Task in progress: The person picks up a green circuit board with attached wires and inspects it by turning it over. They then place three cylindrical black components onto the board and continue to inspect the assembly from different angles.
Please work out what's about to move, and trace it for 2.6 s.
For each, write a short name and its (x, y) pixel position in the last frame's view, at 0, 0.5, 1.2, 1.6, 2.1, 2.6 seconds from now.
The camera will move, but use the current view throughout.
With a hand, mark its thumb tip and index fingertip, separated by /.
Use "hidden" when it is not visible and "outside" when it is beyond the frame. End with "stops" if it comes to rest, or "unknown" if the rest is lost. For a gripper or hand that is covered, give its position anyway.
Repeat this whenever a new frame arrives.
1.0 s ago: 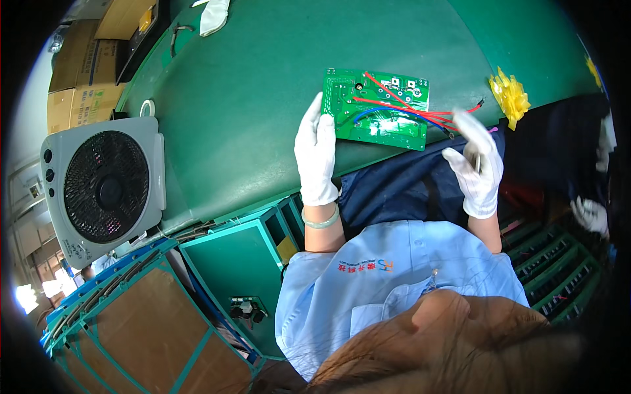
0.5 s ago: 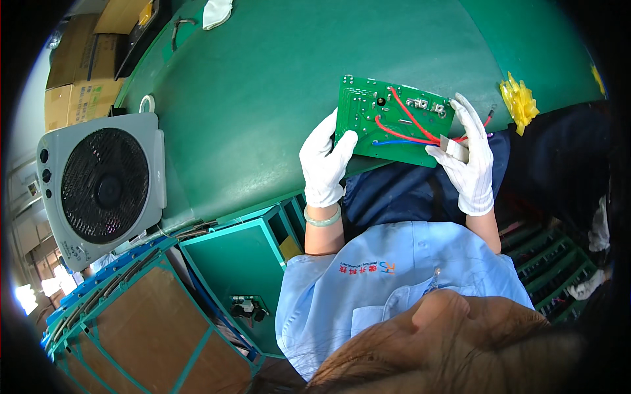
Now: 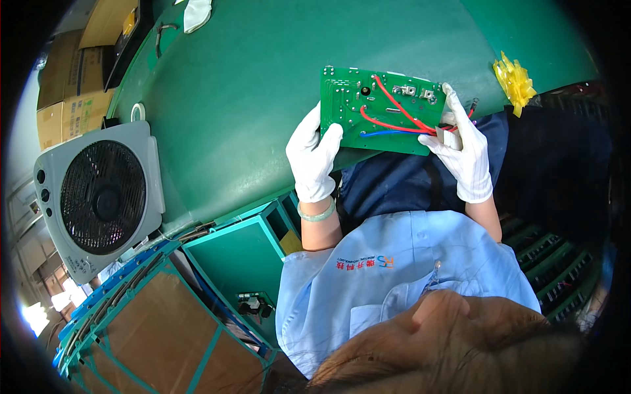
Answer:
green circuit board with red and blue wires: (382, 109) (381, 110) (378, 113) stops
left hand: (338, 129)/(325, 102) (310, 128)/(323, 107) (310, 128)/(319, 107) (328, 133)/(315, 102) (321, 128)/(311, 99) (322, 110)/(315, 92)
right hand: (424, 136)/(447, 89) (424, 134)/(446, 89) (423, 140)/(430, 106) (417, 157)/(421, 112) (415, 165)/(421, 121) (414, 158)/(411, 122)

